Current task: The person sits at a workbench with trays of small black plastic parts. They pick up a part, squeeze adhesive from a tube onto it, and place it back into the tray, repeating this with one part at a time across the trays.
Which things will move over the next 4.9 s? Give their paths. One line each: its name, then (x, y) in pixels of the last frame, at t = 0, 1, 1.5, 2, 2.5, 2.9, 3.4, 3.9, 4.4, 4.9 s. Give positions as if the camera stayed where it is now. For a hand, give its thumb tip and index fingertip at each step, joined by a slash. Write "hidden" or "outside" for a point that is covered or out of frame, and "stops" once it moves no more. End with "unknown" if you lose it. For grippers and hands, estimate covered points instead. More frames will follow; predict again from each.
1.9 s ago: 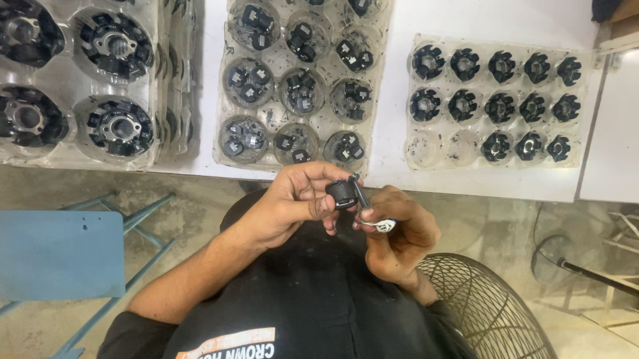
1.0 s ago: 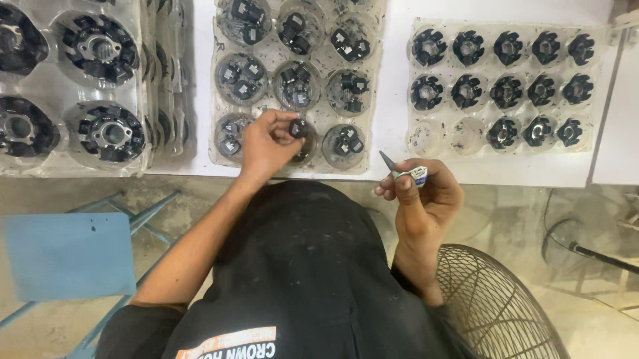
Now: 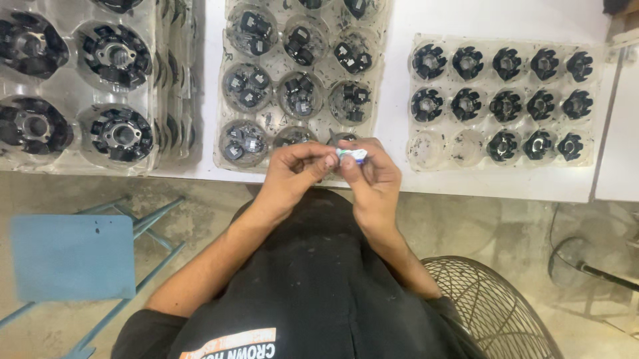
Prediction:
adhesive tube with dark nozzle: (348, 155) (293, 225) (332, 182) (324, 187) (314, 236) (312, 249) (316, 254) (316, 253) (317, 246) (320, 264)
small black plastic coil part: (289, 137) (257, 183) stops
small black plastic coil part: (305, 106) (305, 106) (287, 132) (280, 142) (300, 193) (312, 201) (317, 202) (317, 199) (319, 199) (319, 204)
left hand: (330, 159)/(337, 154) (275, 223)/(278, 226) (284, 146)/(272, 133) (279, 157)/(280, 140) (268, 215)/(274, 187) (262, 220)/(280, 195) (276, 225)/(290, 197) (278, 221)/(291, 192) (285, 225)/(297, 192) (282, 233)/(287, 198)
right hand: (345, 159)/(343, 146) (292, 229)/(301, 221) (333, 187)/(338, 178) (320, 191)/(324, 180) (302, 244)/(311, 230) (297, 254)/(305, 246) (299, 250)/(307, 250) (300, 249)/(307, 249) (303, 246)/(310, 244) (306, 263)/(306, 257)

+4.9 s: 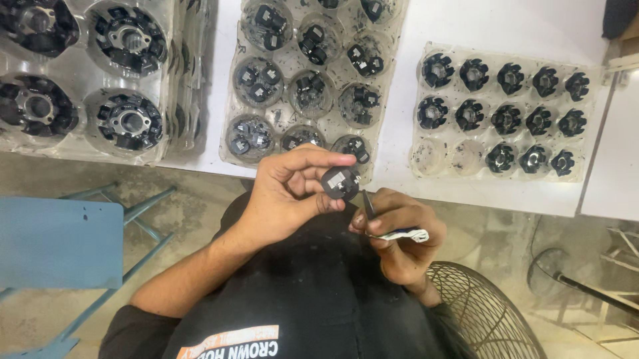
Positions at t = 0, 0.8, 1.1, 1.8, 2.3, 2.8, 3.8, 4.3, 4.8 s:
adhesive tube with dark nozzle: (390, 233) (372, 237) (368, 228) (376, 238) (370, 240) (366, 239) (383, 230) (383, 231) (395, 201)
small black plastic coil part: (340, 182) (343, 181) (340, 176) (342, 181) (342, 184) (340, 186) (342, 198) (343, 196) (322, 134)
left hand: (338, 199)/(346, 159) (343, 203)/(349, 161) (340, 198)/(344, 157) (334, 202)/(344, 160) (336, 204)/(344, 162) (335, 205)/(345, 163) (331, 212)/(354, 188) (326, 208)/(353, 188) (308, 152)/(306, 120)
right hand: (374, 232)/(373, 226) (356, 230)/(358, 229) (353, 220)/(355, 222) (369, 236)/(364, 231) (357, 237)/(352, 232) (353, 237)/(349, 231) (376, 222)/(368, 222) (373, 223)/(364, 223) (385, 204)/(378, 197)

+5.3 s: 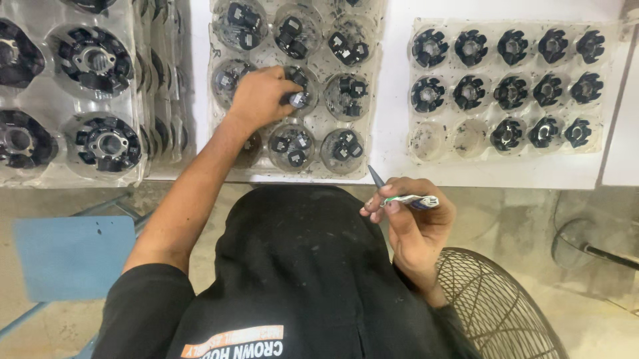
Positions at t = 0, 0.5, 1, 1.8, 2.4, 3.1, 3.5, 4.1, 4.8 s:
adhesive tube with dark nozzle: (401, 198) (400, 195) (395, 192) (395, 206) (383, 222) (385, 232) (385, 234) (383, 238) (394, 235)
small black plastic coil part: hidden hidden (289, 74) (302, 151) (333, 178) (341, 183) (340, 182) (342, 187) (352, 208)
left hand: (289, 108)/(298, 91) (283, 93)/(283, 77) (279, 92)/(286, 82) (323, 154)/(307, 137) (323, 186)/(345, 147) (335, 197)/(354, 151) (336, 196)/(354, 152) (343, 205)/(357, 156) (344, 218)/(366, 183)
right hand: (394, 202)/(388, 192) (392, 199)/(389, 187) (387, 194)/(384, 184) (386, 207)/(380, 196) (375, 218)/(366, 216) (378, 225)/(365, 225) (377, 228)/(366, 228) (380, 234)/(365, 232) (392, 230)/(378, 227)

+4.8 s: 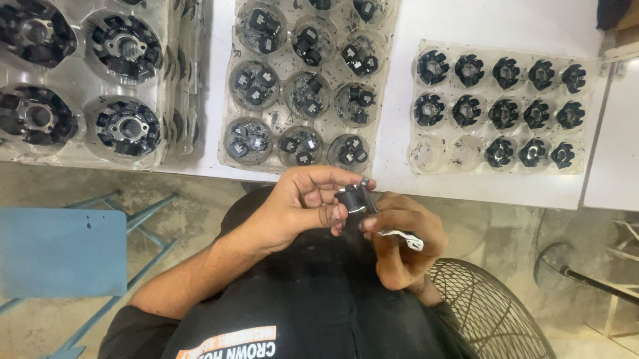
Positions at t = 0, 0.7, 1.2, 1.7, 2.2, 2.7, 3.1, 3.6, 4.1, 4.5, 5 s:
adhesive tube with dark nozzle: (389, 231) (390, 234) (415, 203) (401, 209) (395, 213) (378, 209) (350, 219) (319, 231) (317, 243) (312, 245) (311, 240)
small black plastic coil part: (353, 199) (351, 198) (302, 97) (289, 93) (291, 91) (294, 87) stops
small black plastic coil part: hidden hidden hidden hidden hidden (295, 85) (302, 169) (279, 188) stops
left hand: (344, 211)/(365, 182) (340, 203)/(367, 189) (306, 112)/(300, 82) (285, 103)/(281, 92) (312, 88)/(306, 64) (301, 101)/(300, 70) (298, 183)/(309, 146) (273, 199)/(286, 166) (273, 206)/(285, 170) (269, 206)/(280, 167) (271, 203)/(283, 164)
right hand: (387, 227)/(374, 222) (384, 225)/(372, 225) (407, 204)/(398, 197) (396, 212)/(389, 202) (386, 212)/(386, 202) (373, 210)/(370, 198) (348, 220)/(339, 211) (318, 226)/(299, 227) (311, 236)/(296, 239) (304, 235)/(292, 241) (304, 234)/(294, 236)

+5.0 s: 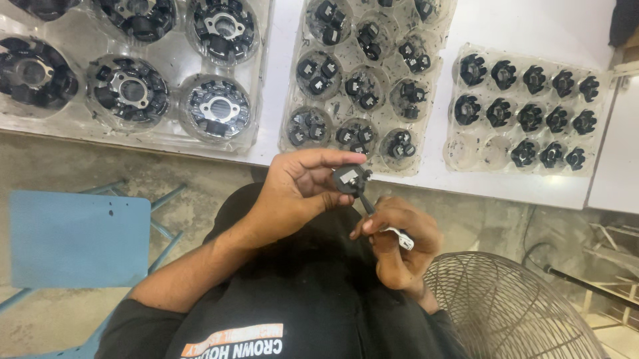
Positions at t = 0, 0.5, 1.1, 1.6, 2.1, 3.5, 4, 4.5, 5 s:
adhesive tube with dark nozzle: (388, 229) (403, 202) (371, 205) (375, 177) (375, 159) (363, 154) (371, 176) (362, 190) (367, 198)
small black plastic coil part: (349, 179) (335, 177) (327, 164) (325, 153) (314, 142) (313, 140) (319, 151) (326, 167) (330, 171)
left hand: (343, 194)/(357, 158) (333, 188)/(345, 157) (324, 177)/(336, 144) (318, 165)/(332, 137) (309, 157)/(321, 128) (302, 150)/(317, 130) (307, 155)/(328, 143) (310, 168)/(339, 164) (317, 175)/(342, 165)
right hand: (380, 224)/(371, 225) (388, 207)/(401, 189) (346, 195)/(363, 196) (378, 176)/(392, 157) (375, 157)/(387, 152) (364, 159)/(365, 146) (360, 179)/(367, 167) (358, 188)/(356, 180) (360, 194)/(355, 191)

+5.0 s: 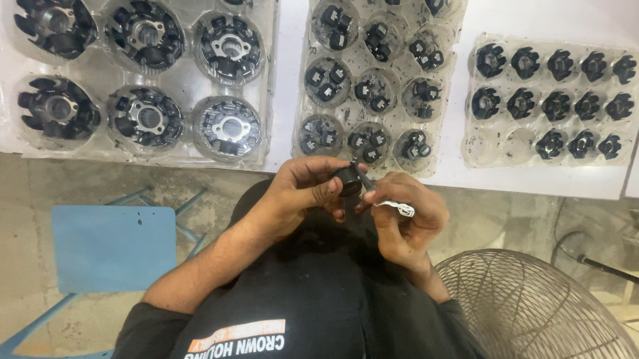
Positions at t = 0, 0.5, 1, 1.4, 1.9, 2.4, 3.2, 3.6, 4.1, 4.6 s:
adhesive tube with dark nozzle: (384, 202) (385, 204) (374, 200) (465, 190) (502, 175) (515, 168) (454, 140) (393, 151) (275, 188) (243, 196)
small black plastic coil part: (347, 181) (346, 180) (332, 171) (330, 112) (356, 83) (358, 83) (387, 75) stops
left hand: (335, 182)/(359, 170) (334, 181)/(357, 170) (312, 170)/(348, 163) (330, 126)/(325, 95) (370, 93)/(348, 86) (368, 90)/(350, 86) (445, 159)/(430, 136) (382, 153)/(375, 142) (250, 190)/(248, 188) (214, 204)/(208, 208)
right hand: (378, 199)/(373, 196) (377, 200)/(371, 199) (369, 199)/(362, 197) (461, 187)/(454, 185) (494, 174)/(495, 168) (508, 165)/(508, 159) (470, 151)/(449, 125) (397, 170)/(402, 140) (286, 194)/(276, 183) (244, 200)/(246, 183)

